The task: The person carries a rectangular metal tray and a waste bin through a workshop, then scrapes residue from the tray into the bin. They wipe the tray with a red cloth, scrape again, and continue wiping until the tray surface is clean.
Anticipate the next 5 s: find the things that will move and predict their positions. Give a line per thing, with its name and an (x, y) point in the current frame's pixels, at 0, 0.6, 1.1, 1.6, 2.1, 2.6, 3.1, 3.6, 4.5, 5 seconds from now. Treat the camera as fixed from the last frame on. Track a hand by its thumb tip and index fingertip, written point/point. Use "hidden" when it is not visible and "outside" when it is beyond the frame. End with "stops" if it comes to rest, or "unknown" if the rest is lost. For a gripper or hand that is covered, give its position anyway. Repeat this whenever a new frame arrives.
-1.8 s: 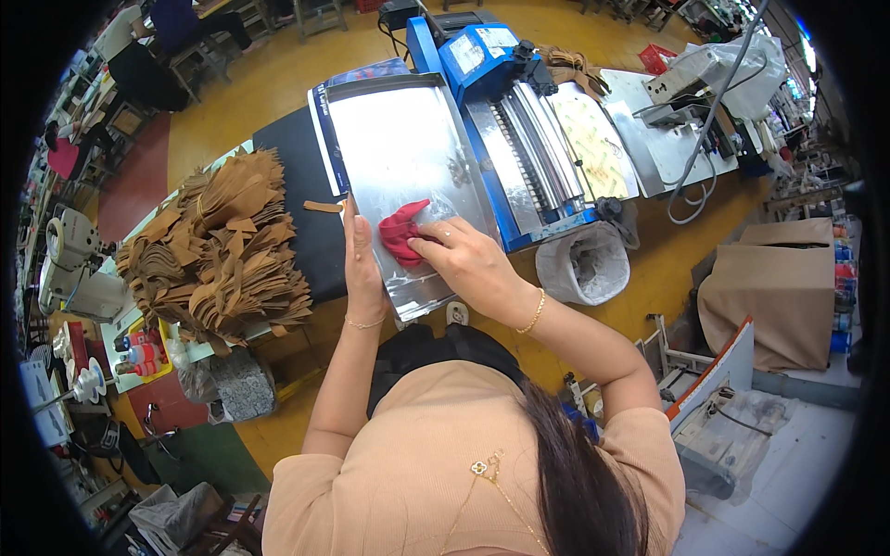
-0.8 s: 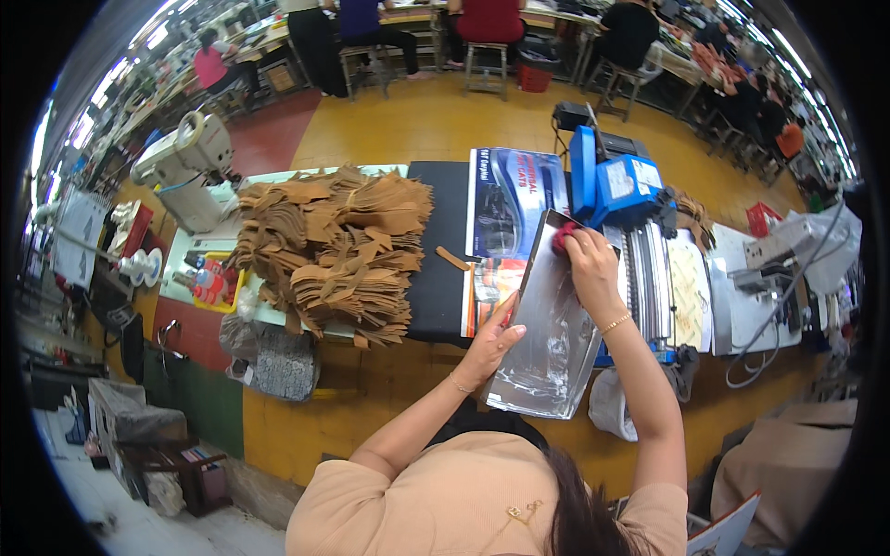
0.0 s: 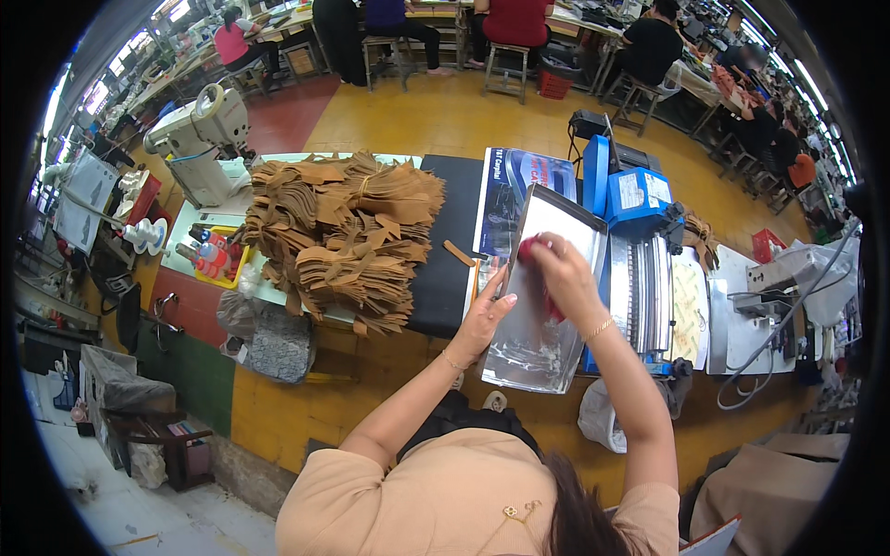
rectangular metal tray: (545, 292) (519, 280) (529, 266) (517, 254) (502, 253) (522, 266) (520, 253) (523, 246) (521, 252) (528, 269)
red cloth: (537, 267) (536, 310) (550, 224) (516, 264) (451, 309) (492, 344) (536, 289) (510, 322) (519, 339) (534, 287)
left hand: (509, 298)/(505, 267) (491, 293)/(482, 257) (496, 273)/(486, 239) (479, 262)/(479, 233) (443, 259)/(469, 246) (484, 270)/(478, 233) (499, 262)/(482, 223) (505, 274)/(488, 230) (501, 273)/(485, 241) (504, 275)/(491, 249)
right hand: (545, 264)/(534, 253) (546, 298)/(543, 295) (561, 220)/(553, 211) (523, 270)/(515, 263) (471, 326)/(460, 320) (503, 354)/(498, 352) (545, 307)/(541, 302) (523, 328)/(521, 323) (524, 325)/(515, 323) (553, 300)/(550, 291)

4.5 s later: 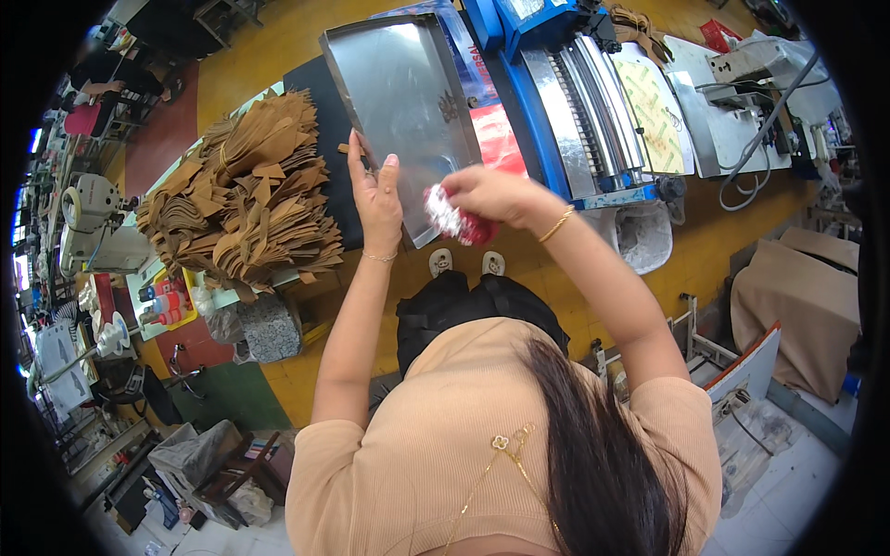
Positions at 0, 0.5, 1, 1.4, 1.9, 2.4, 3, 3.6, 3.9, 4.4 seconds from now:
rectangular metal tray: (403, 122) (421, 137) (422, 139) (456, 162) (410, 136) (453, 143) (457, 135) (425, 130) (399, 124) (394, 113)
red cloth: (456, 215) (441, 152) (436, 168) (396, 76) (354, 148) (413, 8) (428, 126) (419, 124) (443, 192) (465, 179)
left hand: (389, 158)/(358, 132) (391, 161)/(369, 137) (394, 169)/(367, 140) (398, 178)/(391, 144) (345, 173)/(349, 139) (429, 170)/(389, 116) (431, 169)/(400, 122) (393, 165)/(378, 123) (371, 163)/(354, 127) (386, 157)/(353, 117)
right hand: (449, 201)/(438, 202) (467, 158)/(456, 150) (450, 182)/(444, 168) (413, 105)/(401, 82) (374, 155)/(354, 144) (424, 18)/outside (443, 111)/(419, 96) (447, 129)/(423, 119) (467, 171)/(451, 172) (485, 176)/(477, 171)

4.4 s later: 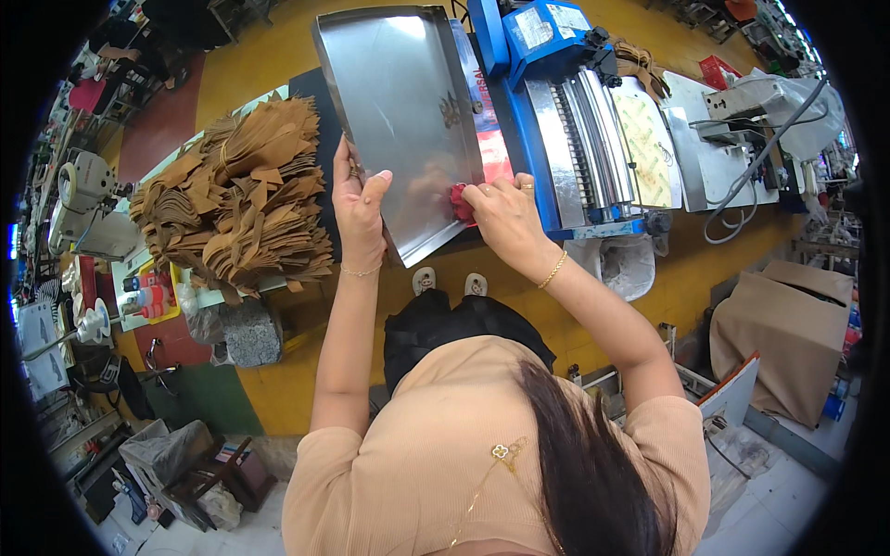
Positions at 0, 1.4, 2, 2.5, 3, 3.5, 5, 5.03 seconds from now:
rectangular metal tray: (400, 132) (419, 117) (410, 114) (493, 104) (536, 102) (587, 62) (676, 164) (675, 167)
red cloth: (462, 203) (456, 218) (406, 261) (590, 299) (646, 335) (674, 277) (614, 78) (614, 78)
left hand: (389, 175)/(360, 131) (399, 186)/(369, 139) (384, 180)/(358, 136) (463, 161)/(418, 108) (489, 159)/(478, 136) (564, 88)/(554, 69) (681, 161)/(655, 148) (681, 162)/(657, 151)
right hand: (481, 202)/(474, 196) (467, 224)/(463, 217) (413, 254)/(402, 250) (606, 296)/(589, 282) (653, 338)/(651, 327) (681, 277)/(680, 270) (691, 159)/(677, 149) (689, 160)/(677, 150)

